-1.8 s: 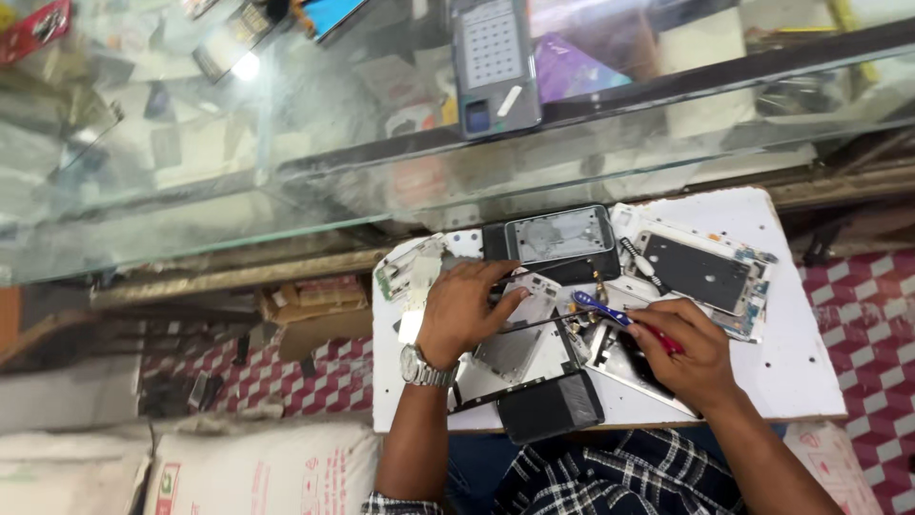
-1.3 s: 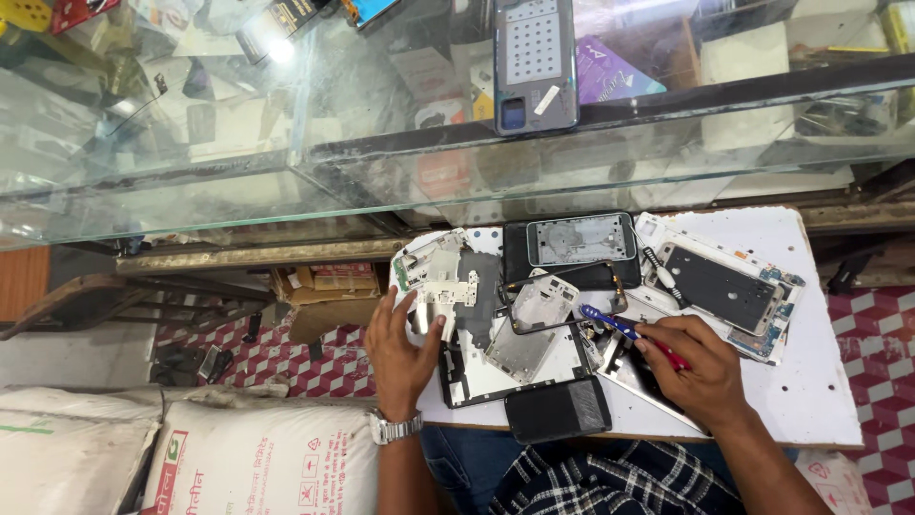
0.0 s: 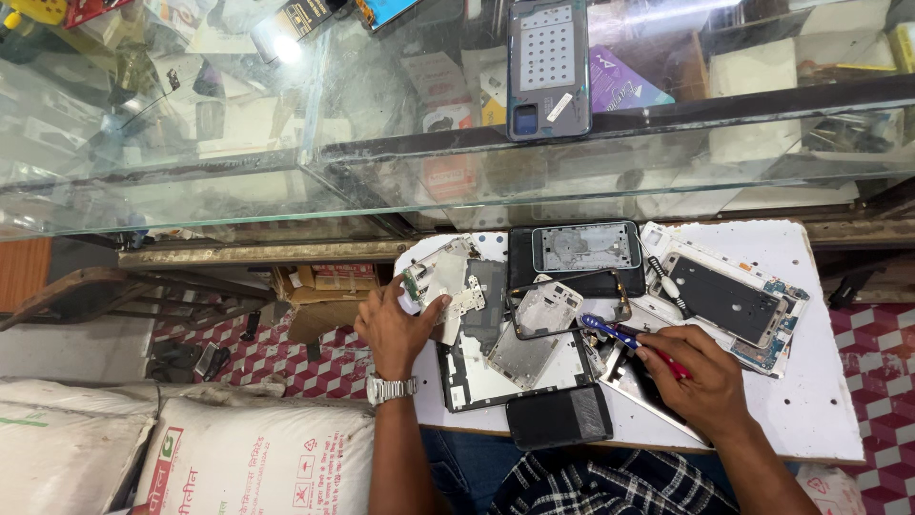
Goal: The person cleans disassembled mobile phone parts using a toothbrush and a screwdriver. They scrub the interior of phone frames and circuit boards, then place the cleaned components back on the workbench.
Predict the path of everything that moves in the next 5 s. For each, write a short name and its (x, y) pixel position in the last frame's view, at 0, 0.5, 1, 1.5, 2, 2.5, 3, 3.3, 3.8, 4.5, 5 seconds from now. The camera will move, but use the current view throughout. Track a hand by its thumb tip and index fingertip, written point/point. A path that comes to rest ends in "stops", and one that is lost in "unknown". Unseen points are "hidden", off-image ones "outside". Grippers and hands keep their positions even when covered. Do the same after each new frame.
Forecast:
toothbrush with pink and blue handle: (633, 343) (633, 351) (630, 347) (630, 349) (648, 338) (676, 328) (648, 304) (623, 318) (622, 311) (625, 377) (625, 377)
silver phone frame with green circuit board: (437, 273) (442, 276) (442, 266) (431, 267) (511, 264) (594, 284) (590, 288) (580, 287) (570, 280) (550, 264) (570, 283)
black and white screwdriver: (666, 285) (666, 285) (666, 285) (666, 285) (666, 285) (666, 285) (666, 285) (666, 285) (666, 285) (675, 292) (722, 332)
left hand: (448, 303)/(400, 281) (452, 290)/(396, 267) (448, 291)/(397, 272) (402, 280)/(387, 278) (457, 259)/(473, 254) (557, 280)/(571, 267) (571, 298)/(567, 255) (562, 295)/(560, 257) (543, 289)/(541, 258) (528, 276)/(517, 253) (542, 281)/(534, 272)
right hand: (641, 354)/(642, 336) (638, 358)/(640, 339) (635, 355)/(639, 340) (634, 355)/(638, 341) (643, 352)/(655, 332) (678, 341)/(688, 322) (644, 316)/(646, 302) (630, 329)/(623, 315) (639, 330)/(628, 317) (672, 307)/(682, 287) (706, 355)/(716, 330)

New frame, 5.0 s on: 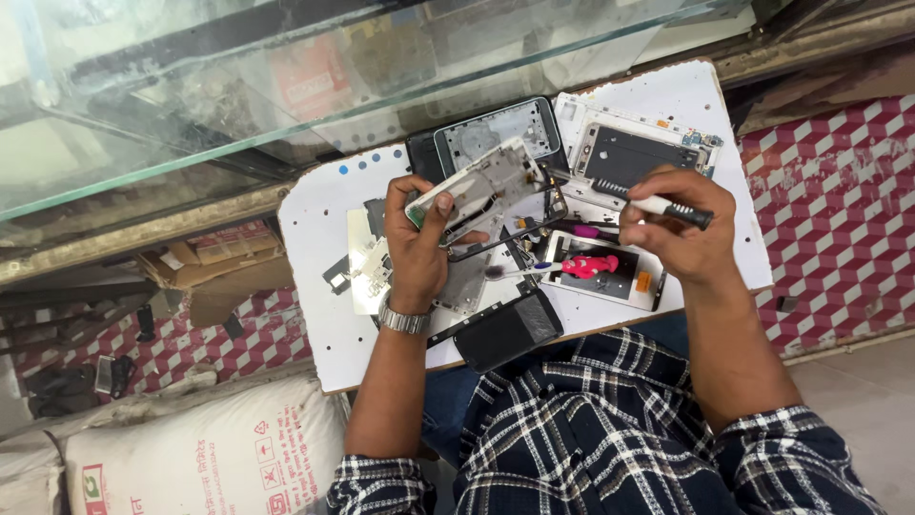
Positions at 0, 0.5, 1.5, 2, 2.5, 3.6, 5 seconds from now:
silver phone frame with green circuit board: (475, 190) (474, 207) (467, 211) (472, 210) (469, 215) (471, 222) (490, 227)
black and white screwdriver: (646, 202) (579, 198) (568, 169) (576, 168) (568, 185) (565, 176) (562, 248)
left hand: (445, 197)/(434, 188) (452, 198)/(437, 190) (458, 203)/(428, 199) (463, 203)/(434, 199) (459, 204)/(431, 199) (461, 214)/(430, 211) (480, 217)/(492, 184)
right hand: (632, 229)/(637, 198) (581, 195)/(564, 182) (577, 160)/(553, 165) (591, 153)/(568, 159) (582, 177)/(559, 180) (577, 159)/(553, 175) (558, 252)/(545, 232)

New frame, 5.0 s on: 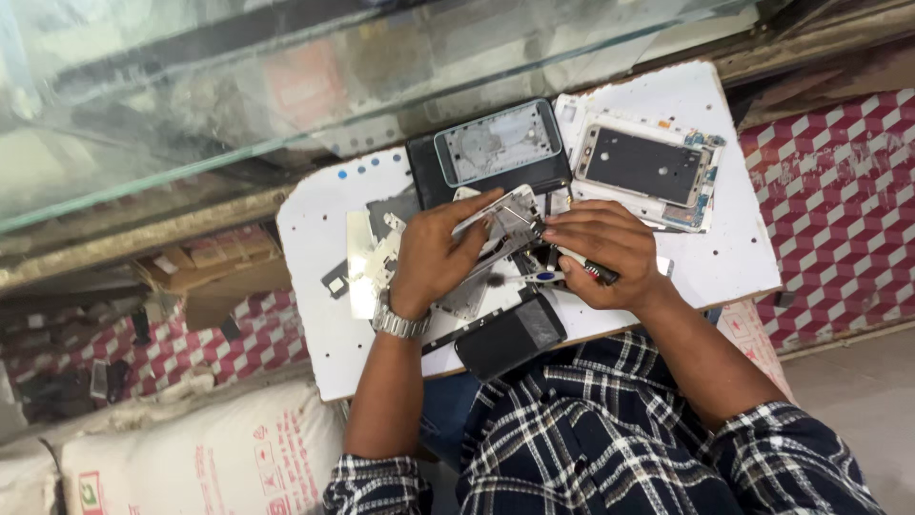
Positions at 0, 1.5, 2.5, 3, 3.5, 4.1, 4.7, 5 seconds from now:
black and white screwdriver: (566, 252) (524, 252) (519, 254) (515, 248) (531, 245) (635, 220) (564, 213) (527, 197)
left hand: (484, 219)/(496, 186) (489, 218)/(496, 196) (486, 221)/(495, 198) (491, 202)/(493, 194) (492, 205)/(496, 197) (495, 208)/(496, 202) (497, 213)/(493, 205) (497, 216)/(492, 207)
right hand: (563, 256)/(550, 236) (513, 288)/(505, 254) (509, 285)/(498, 257) (509, 279)/(495, 253) (510, 279)/(506, 249) (738, 191)/(640, 205) (548, 231)/(546, 211) (509, 221)/(509, 202)

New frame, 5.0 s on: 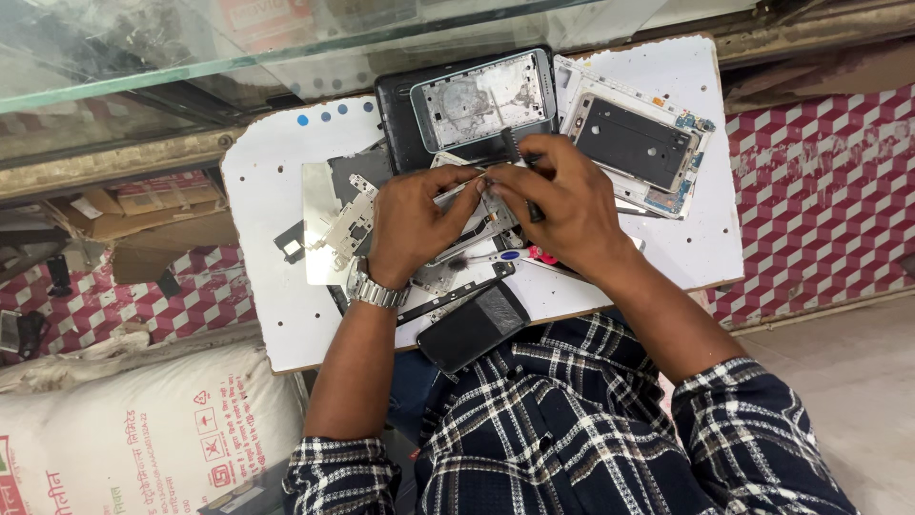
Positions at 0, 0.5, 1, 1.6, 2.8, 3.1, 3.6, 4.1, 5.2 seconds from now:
black and white screwdriver: (518, 167) (522, 157) (499, 162) (515, 162) (546, 209) (539, 247) (529, 239) (533, 245) (566, 229)
right hand: (496, 193)/(499, 172) (506, 182)/(506, 167) (482, 196)/(483, 179) (495, 183)/(494, 169) (535, 211)/(529, 184) (526, 244)/(519, 221) (526, 236)/(516, 219) (524, 238)/(517, 215) (553, 220)/(552, 199)

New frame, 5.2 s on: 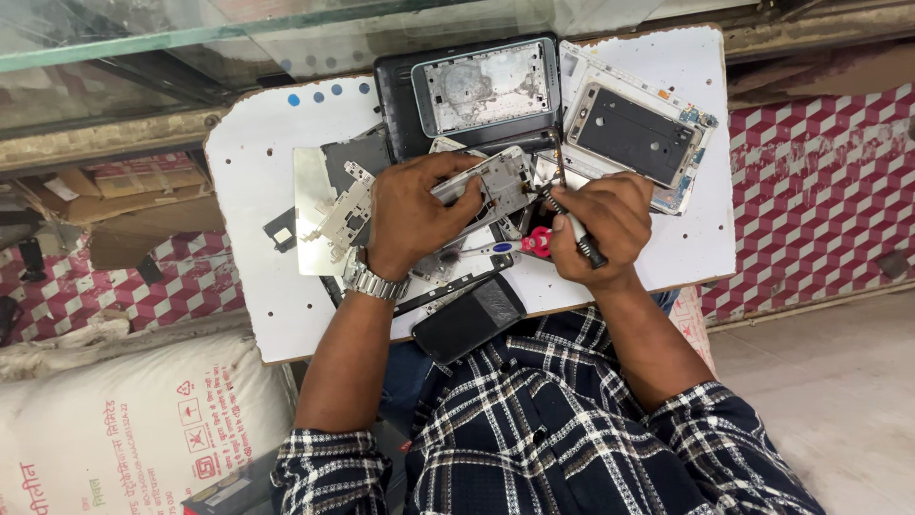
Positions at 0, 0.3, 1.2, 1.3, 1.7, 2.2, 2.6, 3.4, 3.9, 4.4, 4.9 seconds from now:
toothbrush with pink and blue handle: (515, 246) (515, 246) (515, 246) (515, 246) (515, 246) (515, 246) (515, 246) (513, 245) (513, 245) (544, 211) (578, 173)
silver phone frame with green circuit board: (476, 193) (473, 196) (491, 177) (491, 175) (485, 166) (491, 163) (417, 131) (409, 162) (375, 175) (402, 189) (411, 177)
black and white screwdriver: (569, 222) (573, 231) (583, 241) (588, 247) (584, 254) (591, 246) (625, 200) (589, 216) stops
thin black phone bezel: (508, 160) (506, 163) (510, 107) stops
left hand: (478, 181)/(474, 161) (477, 183)/(475, 163) (475, 195)/(452, 128) (482, 201)/(460, 118) (485, 201)/(459, 120) (485, 194)/(455, 112) (416, 163)/(345, 90) (394, 172)/(400, 104) (356, 180)/(331, 87) (348, 156)/(365, 113) (413, 138)/(408, 90)
right hand: (556, 212)/(555, 191) (556, 226)/(557, 205) (530, 220)/(534, 191) (533, 216)/(533, 193) (510, 221)/(503, 193) (517, 215)/(512, 180) (576, 169)/(577, 142) (501, 278)/(502, 256) (523, 231)/(502, 223) (525, 261)/(498, 229) (569, 178)/(554, 150)

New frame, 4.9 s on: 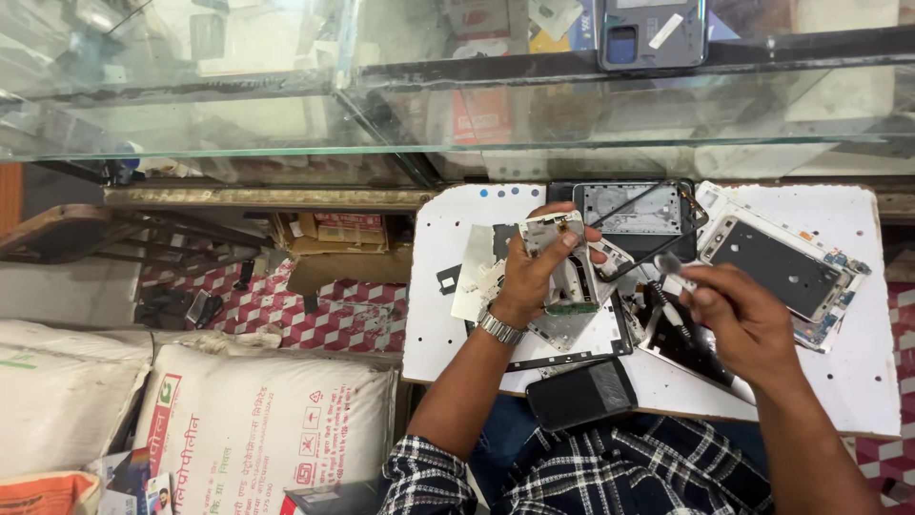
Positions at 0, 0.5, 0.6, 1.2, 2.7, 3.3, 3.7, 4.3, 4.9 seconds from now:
toothbrush with pink and blue handle: (701, 292) (660, 262) (655, 254) (649, 238) (591, 308) (592, 290) (622, 288) (659, 283) (596, 314)
silver phone frame with green circuit board: (560, 263) (568, 271) (570, 268) (579, 275) (562, 264) (560, 262) (539, 251) (529, 252) (530, 251)
left hand: (570, 237)/(574, 206) (588, 257)/(585, 217) (591, 255)/(588, 215) (603, 266)/(609, 225) (501, 226)/(574, 210) (488, 232)/(565, 211) (462, 228)/(524, 204) (450, 227)/(501, 198) (453, 231)/(503, 201)
right hand: (692, 294)/(682, 270) (668, 281)/(650, 246) (656, 273)/(644, 239) (622, 260)/(606, 240) (602, 290)/(575, 286) (604, 293)/(566, 276) (626, 296)/(588, 278) (666, 301)/(632, 274) (617, 305)/(578, 293)

